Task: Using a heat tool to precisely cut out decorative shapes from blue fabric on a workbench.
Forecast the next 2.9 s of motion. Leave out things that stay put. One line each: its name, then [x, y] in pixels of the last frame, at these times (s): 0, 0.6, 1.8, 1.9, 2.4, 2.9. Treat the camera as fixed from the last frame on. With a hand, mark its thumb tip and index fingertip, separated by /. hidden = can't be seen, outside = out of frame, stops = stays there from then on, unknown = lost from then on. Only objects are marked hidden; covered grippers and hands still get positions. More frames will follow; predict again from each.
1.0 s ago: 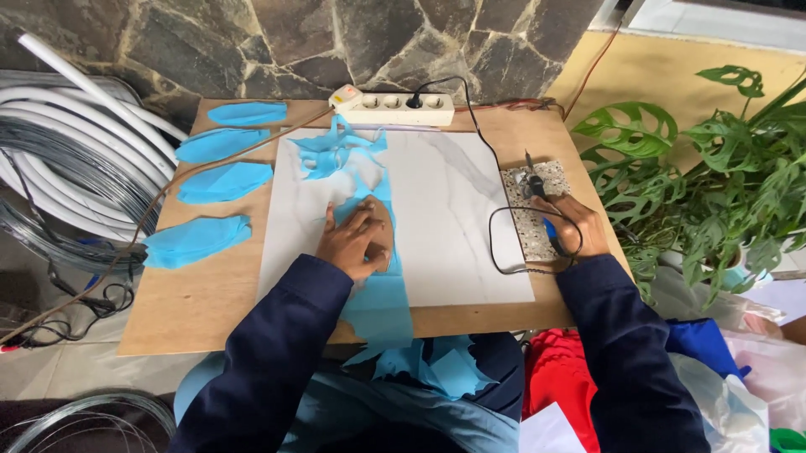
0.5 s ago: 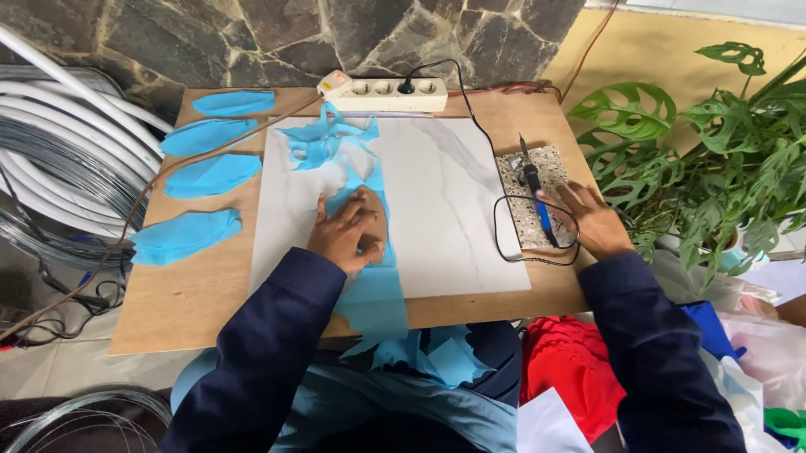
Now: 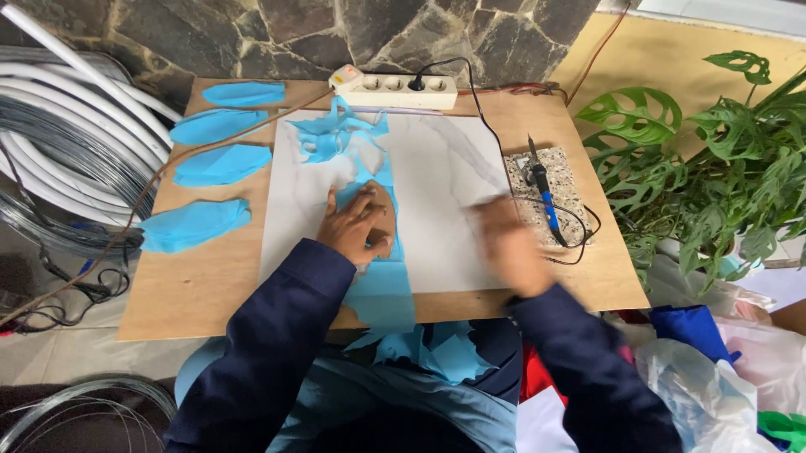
right hand: [487, 231]/[480, 228] [398, 217]/[392, 191] [387, 181]/[397, 172] [383, 183]/[386, 172] [377, 174]/[383, 172] [545, 182]/[531, 171]

